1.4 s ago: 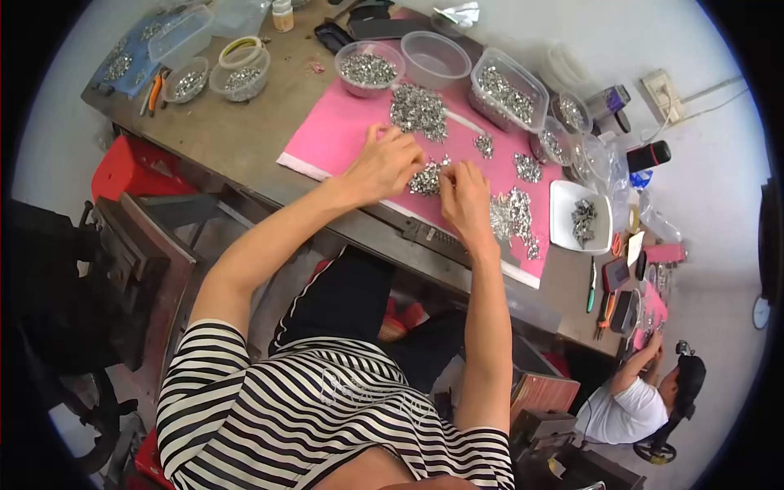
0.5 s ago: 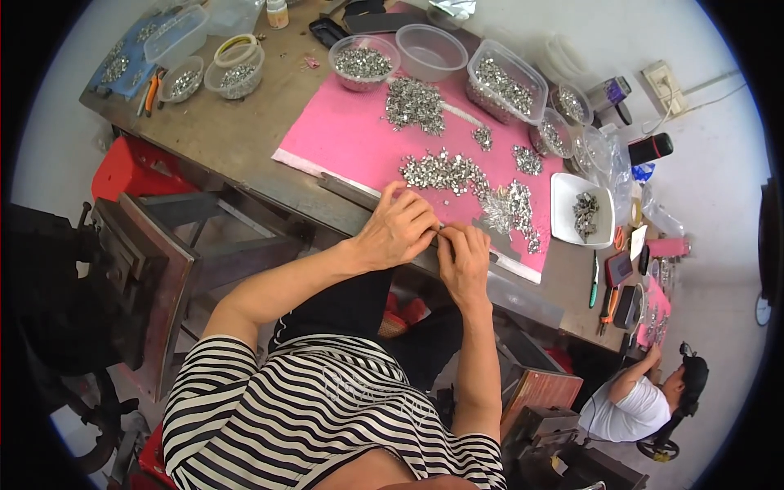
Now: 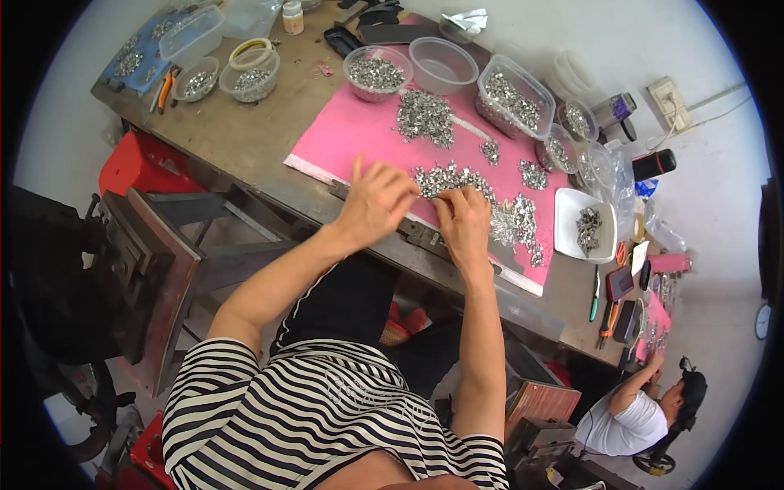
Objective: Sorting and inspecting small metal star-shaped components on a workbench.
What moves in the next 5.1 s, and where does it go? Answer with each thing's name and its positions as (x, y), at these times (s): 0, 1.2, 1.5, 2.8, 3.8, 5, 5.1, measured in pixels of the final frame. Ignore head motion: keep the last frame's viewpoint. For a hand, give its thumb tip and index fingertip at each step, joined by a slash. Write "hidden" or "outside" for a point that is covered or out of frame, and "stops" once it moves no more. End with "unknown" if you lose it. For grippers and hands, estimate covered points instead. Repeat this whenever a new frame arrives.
left hand: (410, 196)/(413, 191) (403, 164)/(400, 161) (397, 166)/(398, 163) (400, 166)/(398, 161) (428, 208)/(429, 204) (448, 247)/(450, 239) (447, 245)/(449, 239)
right hand: (439, 202)/(442, 196) (455, 247)/(459, 243) (452, 249)/(456, 245) (436, 202)/(438, 199) (452, 211)/(453, 208) (466, 248)/(467, 240) (465, 248)/(468, 240)

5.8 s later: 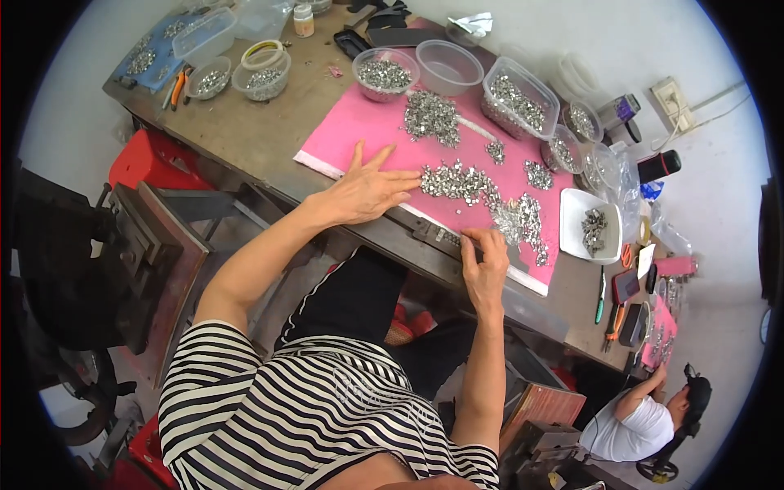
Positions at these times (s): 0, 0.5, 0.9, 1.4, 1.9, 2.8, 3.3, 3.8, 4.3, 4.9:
left hand: (402, 197)/(416, 179) (398, 183)/(399, 175) (398, 181)/(398, 173) (400, 179)/(398, 174) (457, 247)/(458, 240) (415, 235)/(412, 221) (411, 241)/(406, 232) (462, 220)/(468, 186) (434, 217)/(440, 209) (448, 217)/(445, 212)
right hand: (464, 239)/(467, 233) (425, 187)/(421, 180) (418, 183)/(418, 179) (469, 218)/(473, 215) (469, 254)/(474, 249) (475, 270)/(491, 259) (474, 272)/(489, 266) (477, 215)/(487, 193) (483, 238)/(481, 224) (477, 228)/(482, 225)

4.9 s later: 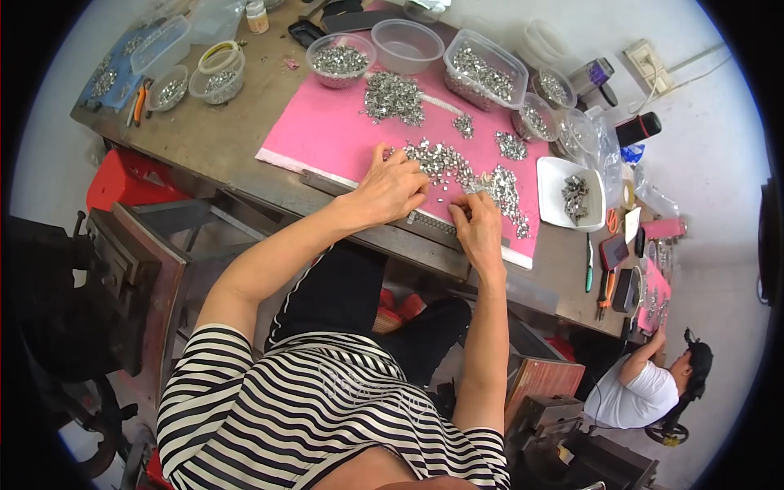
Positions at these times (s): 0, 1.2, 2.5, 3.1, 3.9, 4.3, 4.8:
left hand: (421, 199)/(416, 193) (409, 221)/(413, 210) (423, 189)/(419, 182) (422, 181)/(419, 176) (434, 227)/(434, 221) (432, 189)/(432, 183) (436, 202)/(441, 177)
right hand: (452, 207)/(457, 203) (428, 224)/(432, 218) (445, 202)/(446, 197) (441, 215)/(447, 213) (449, 185)/(455, 186) (448, 224)/(450, 223) (456, 177)/(460, 158)

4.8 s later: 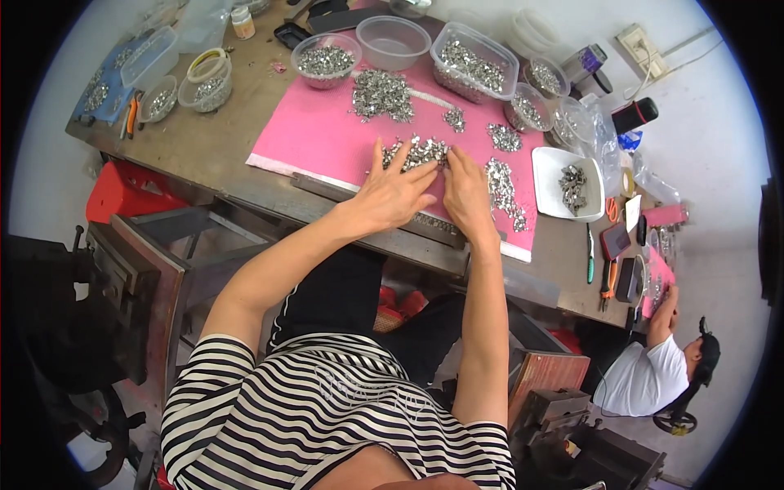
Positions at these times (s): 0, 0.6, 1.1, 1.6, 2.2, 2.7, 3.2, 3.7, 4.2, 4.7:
left hand: (429, 198)/(433, 172) (409, 198)/(410, 191) (426, 208)/(426, 201) (432, 220)/(431, 212) (421, 195)/(422, 192) (441, 225)/(441, 217) (439, 228)/(439, 220) (436, 223)/(438, 214) (310, 187)/(307, 173) (317, 212)/(313, 182)
right hand: (448, 172)/(452, 152) (460, 203)/(455, 192) (450, 206)/(451, 201) (449, 225)/(450, 218) (451, 192)/(456, 191) (458, 228)/(459, 225) (458, 228)/(460, 224) (450, 224)/(452, 219) (453, 223)/(455, 220) (473, 224)/(473, 217)

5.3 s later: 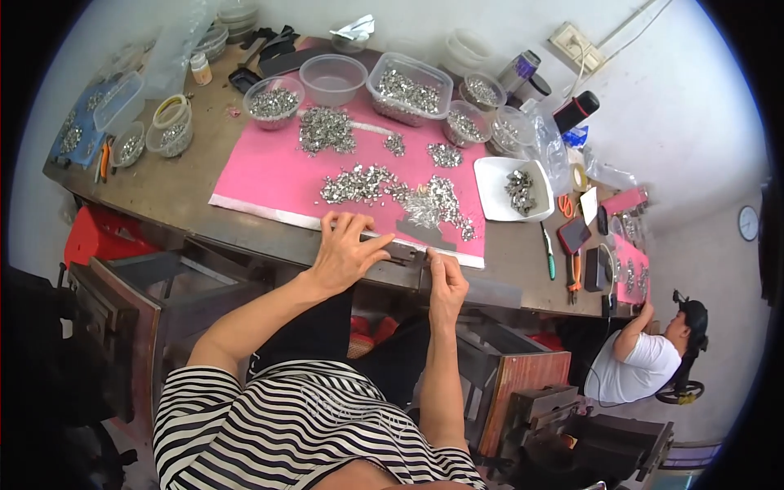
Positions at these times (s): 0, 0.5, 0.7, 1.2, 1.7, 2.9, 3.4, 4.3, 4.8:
long dark metal slotted jig: (390, 251) (386, 255) (381, 252) (371, 246) stops
right hand: (434, 257)/(429, 251) (417, 271)/(418, 263) (423, 253)/(423, 251) (449, 174)/(453, 175) (449, 179)/(454, 179) (398, 249)/(402, 250) (401, 250)/(406, 249) (401, 251)/(407, 249) (402, 259)/(407, 248)

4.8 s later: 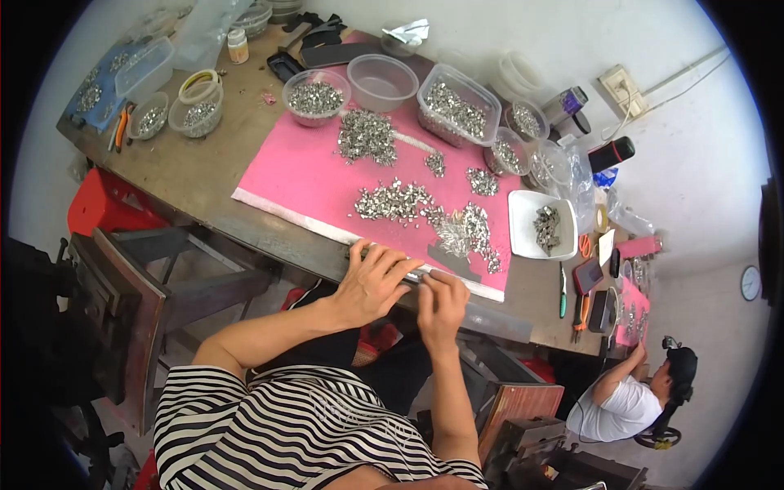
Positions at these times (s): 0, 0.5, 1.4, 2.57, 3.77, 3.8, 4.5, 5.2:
left hand: (405, 281)/(417, 257) (430, 164)/(434, 154) (401, 231)/(403, 228) (394, 239)/(393, 235) (410, 272)/(411, 267) (409, 272)/(410, 267) (398, 256)/(400, 248) (410, 226)/(408, 219)
right hand: (425, 282)/(432, 272) (442, 174)/(446, 167) (440, 176)/(448, 179) (416, 274)/(421, 270) (416, 235)/(415, 230) (416, 235)/(415, 231) (431, 257)/(434, 253) (414, 270)/(418, 267)

